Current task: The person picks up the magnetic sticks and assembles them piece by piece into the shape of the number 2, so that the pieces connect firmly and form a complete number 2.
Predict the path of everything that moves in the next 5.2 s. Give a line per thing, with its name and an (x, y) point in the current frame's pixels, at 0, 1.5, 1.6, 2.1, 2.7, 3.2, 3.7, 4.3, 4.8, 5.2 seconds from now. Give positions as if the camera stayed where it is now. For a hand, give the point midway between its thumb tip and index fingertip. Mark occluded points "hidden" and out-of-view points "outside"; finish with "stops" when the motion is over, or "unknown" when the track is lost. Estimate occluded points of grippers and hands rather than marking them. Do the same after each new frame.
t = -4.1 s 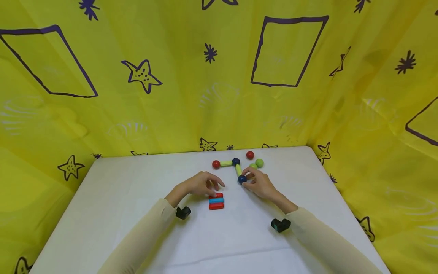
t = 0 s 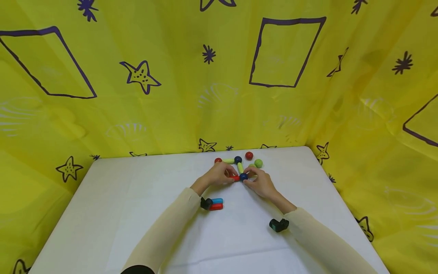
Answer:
magnetic stick and ball assembly: (240, 167) (245, 172) stops
green magnetic ball: (252, 166) (252, 166) (252, 166) (252, 166) (254, 168) (254, 166) (251, 158) (236, 162) (226, 172) (224, 181)
left hand: (239, 179) (247, 166) (249, 165) (256, 165) (258, 168) (258, 166) (255, 160) (240, 163) (230, 174) (228, 181)
right hand: (247, 178) (251, 181) (252, 182) stops

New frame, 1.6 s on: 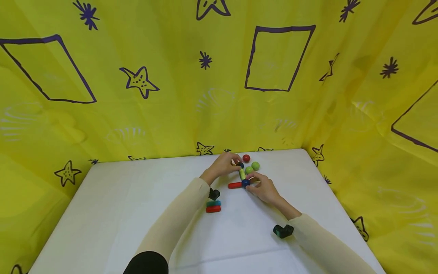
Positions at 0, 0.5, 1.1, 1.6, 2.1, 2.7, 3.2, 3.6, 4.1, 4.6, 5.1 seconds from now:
green magnetic ball: (248, 170) (248, 170) (250, 170) (251, 168) (247, 160) (233, 164) (224, 174) (222, 183) stops
left hand: (246, 167) (253, 167) (255, 170) (255, 168) (252, 162) (237, 166) (227, 176) (225, 183) stops

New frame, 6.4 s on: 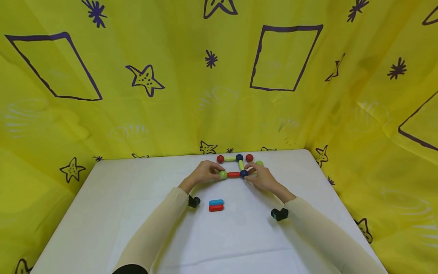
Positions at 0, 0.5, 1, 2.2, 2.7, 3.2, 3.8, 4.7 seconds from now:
light blue magnetic stick: (216, 202) (216, 202) (216, 202) (215, 202) (219, 201) (227, 194) (233, 191) (230, 184)
right hand: (248, 174) (244, 175) (226, 192) (217, 204) (220, 203) (229, 195) (237, 193) (233, 184)

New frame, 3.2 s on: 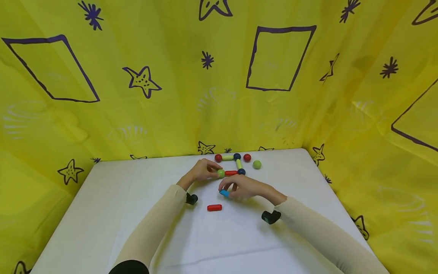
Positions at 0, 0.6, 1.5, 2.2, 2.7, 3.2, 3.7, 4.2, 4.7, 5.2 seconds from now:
light blue magnetic stick: (224, 193) (231, 191) (228, 183) (223, 181) stops
right hand: (227, 195) (234, 192) (231, 184) (227, 181) (225, 182) (224, 182) (226, 182) (243, 177) (262, 171) (264, 167)

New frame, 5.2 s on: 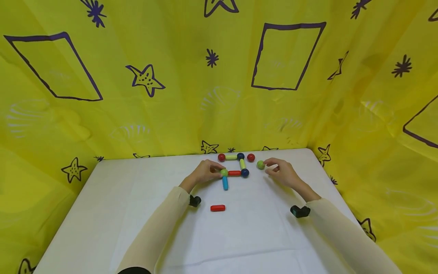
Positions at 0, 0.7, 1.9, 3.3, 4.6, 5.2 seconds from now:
green magnetic ball: (261, 164) (261, 164) (262, 166) (237, 185) (228, 192) (226, 192)
right hand: (269, 167) (266, 164) (266, 166) (241, 186) (231, 192) (229, 192)

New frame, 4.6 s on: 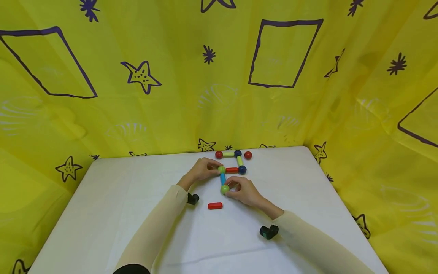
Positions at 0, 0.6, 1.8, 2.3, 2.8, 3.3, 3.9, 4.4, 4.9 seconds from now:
red magnetic stick: (215, 205) (215, 205) (215, 205) (215, 205) (215, 205) (216, 207) (218, 207) (226, 198) (231, 195)
right hand: (228, 190) (226, 190) (229, 190) (220, 199) (214, 208) (215, 209) (218, 209) (225, 200) (231, 196)

